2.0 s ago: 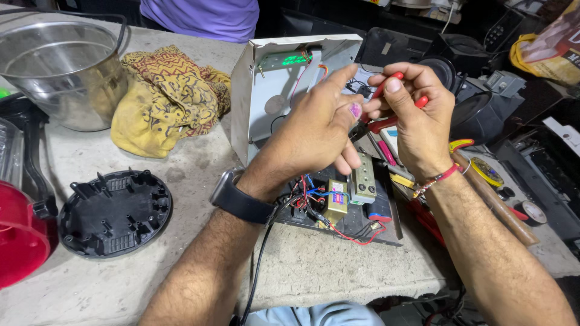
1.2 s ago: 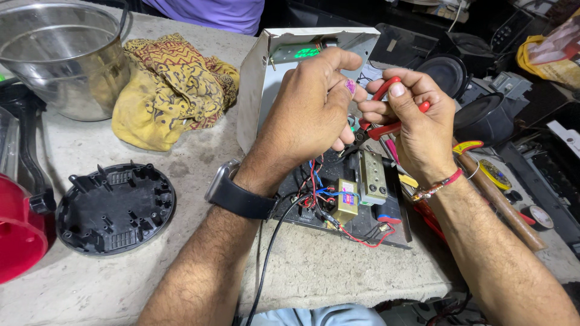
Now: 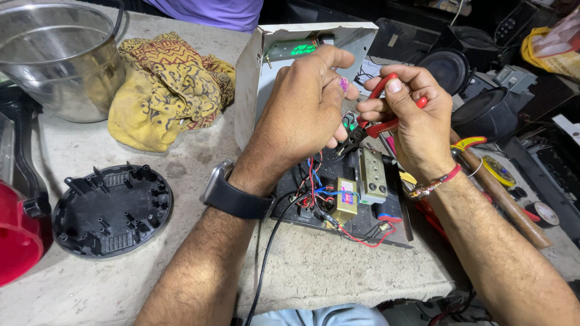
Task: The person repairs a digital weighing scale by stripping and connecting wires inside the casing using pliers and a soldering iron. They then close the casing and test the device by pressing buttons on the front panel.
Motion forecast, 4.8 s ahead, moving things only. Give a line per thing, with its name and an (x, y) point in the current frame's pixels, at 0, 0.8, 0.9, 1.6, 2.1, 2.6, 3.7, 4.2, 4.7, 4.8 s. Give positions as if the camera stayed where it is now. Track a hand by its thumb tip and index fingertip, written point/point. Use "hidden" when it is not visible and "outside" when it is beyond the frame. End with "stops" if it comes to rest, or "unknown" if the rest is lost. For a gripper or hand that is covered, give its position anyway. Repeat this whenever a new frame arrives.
red-handled cutting pliers: (373, 120) (371, 119) (370, 119) (366, 127) (380, 119) (389, 117) (366, 122) (367, 125) (368, 123) (370, 122)
right hand: (395, 79)/(385, 71) (396, 80)/(388, 69) (391, 80)/(382, 68) (373, 85)/(385, 87) (405, 64)/(401, 64) (423, 78)/(416, 69) (393, 86)/(378, 84) (404, 97)/(389, 97) (409, 99)/(392, 98) (408, 93)/(389, 95)

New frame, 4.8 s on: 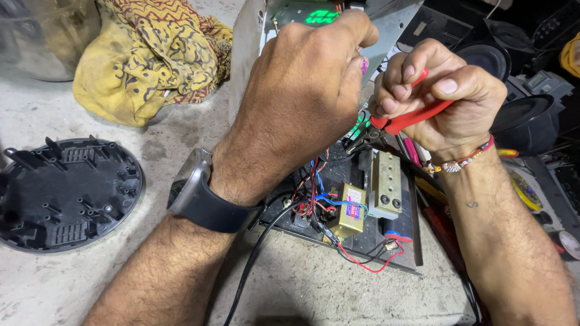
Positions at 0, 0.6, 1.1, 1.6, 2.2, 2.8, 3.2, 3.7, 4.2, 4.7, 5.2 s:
red-handled cutting pliers: (391, 118) (389, 126) (375, 124) (425, 61) hidden hidden (473, 173) stops
left hand: (352, 54)/(367, 37) (350, 50)/(365, 33) (360, 45)/(368, 22) (354, 26)/(359, 3) (371, 34)/(371, 17) (372, 36)/(373, 28) (372, 35)/(373, 17) (354, 53)/(340, 37) (406, 36)/(408, 21) (361, 36)/(351, 33) (330, 36)/(318, 26)
right hand: (447, 85)/(422, 86) (429, 95)/(420, 96) (389, 59)/(397, 71) (408, 26)/(412, 48) (462, 123)/(471, 130) (388, 128)/(387, 126) (387, 129)/(393, 127) (394, 114)/(395, 115) (376, 135)/(373, 132) (364, 139)/(366, 139) (357, 147)/(371, 141)

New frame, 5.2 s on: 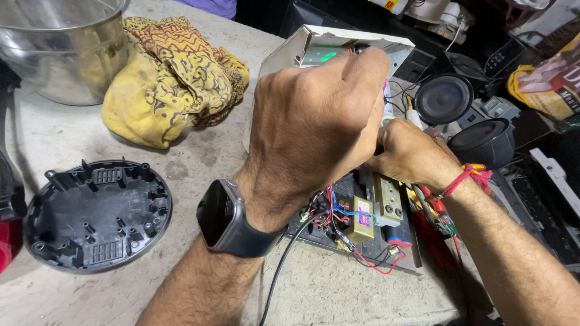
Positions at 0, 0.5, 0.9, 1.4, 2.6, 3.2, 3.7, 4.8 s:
thin black load-cell wire: hidden hidden hidden hidden (356, 172) (372, 171) (370, 162) (369, 161)
left hand: (370, 83)/(366, 78) (371, 85)/(367, 77) (369, 88)/(363, 80) (370, 83)/(366, 72) (387, 85)/(382, 81) (392, 179)/(391, 164) (380, 195)/(374, 177) (373, 189)/(369, 156)
right hand: (362, 164)/(373, 158) (357, 164)/(377, 162) (358, 160)/(376, 159) (378, 161)/(365, 158) (377, 162)/(369, 163) (392, 163)/(380, 157) stops

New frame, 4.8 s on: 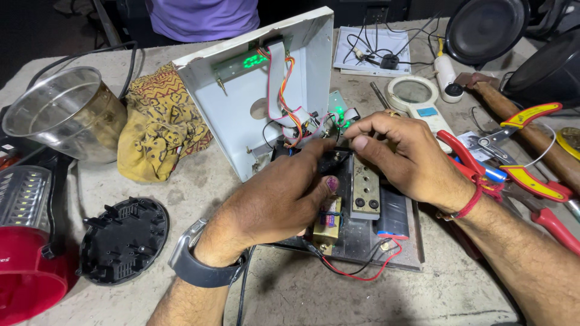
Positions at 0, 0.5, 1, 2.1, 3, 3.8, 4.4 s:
thin black load-cell wire: (337, 149) (331, 150) (333, 163) (331, 156) (337, 149) (337, 149) (329, 151)
green main circuit board with wires: (299, 129) (299, 129) (299, 129) (299, 129) (306, 126) (310, 162) (308, 160)
left hand: (328, 183)/(330, 146) (314, 162)/(321, 131) (299, 146)/(304, 114) (237, 101)/(238, 113) (272, 140)/(270, 114) (295, 161)/(286, 164) (301, 146)/(279, 145)
right hand: (358, 143)/(349, 138) (357, 138)/(343, 127) (348, 141)/(348, 135) (340, 149)/(337, 114) (320, 130)/(328, 105) (321, 132)/(319, 130) (337, 141)/(319, 117)

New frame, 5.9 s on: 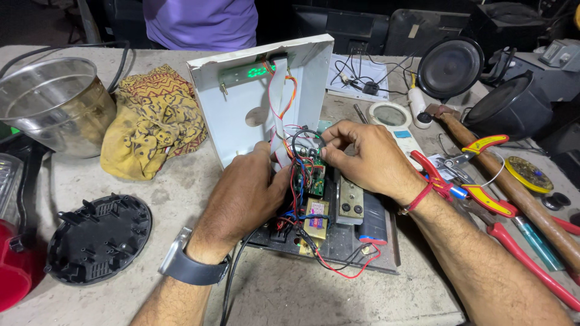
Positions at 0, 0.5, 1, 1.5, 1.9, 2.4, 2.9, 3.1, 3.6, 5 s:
left hand: (291, 166)/(271, 163) (290, 178)/(269, 165) (293, 176)/(274, 165) (292, 175)/(276, 156) (293, 178)/(274, 161) (294, 178)/(280, 165) (298, 175)/(278, 158) (301, 174)/(276, 163) (297, 180)/(275, 171) (303, 174)/(273, 167)
right hand: (325, 154)/(327, 143) (329, 154)/(334, 138) (327, 155)/(332, 140) (329, 158)/(331, 144) (333, 161)/(336, 145) (373, 122)/(377, 119) (348, 145)/(350, 143) (350, 137)/(356, 135) (346, 147)/(347, 137) (346, 167)/(320, 179)

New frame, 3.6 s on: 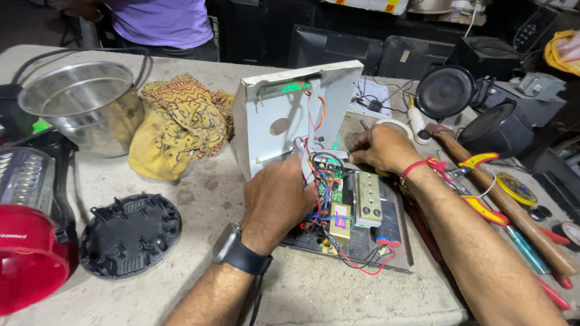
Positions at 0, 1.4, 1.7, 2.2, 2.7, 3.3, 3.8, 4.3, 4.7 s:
thin black load-cell wire: (326, 155) (326, 155) (329, 141) (327, 144) stops
right hand: (357, 159)/(358, 150) (365, 176)/(340, 186) (358, 163)/(337, 149) (352, 156)/(351, 150) (349, 168)/(345, 164) (350, 170)/(350, 149) (344, 170)/(348, 159) (349, 172)/(346, 164) (349, 170)/(349, 165)

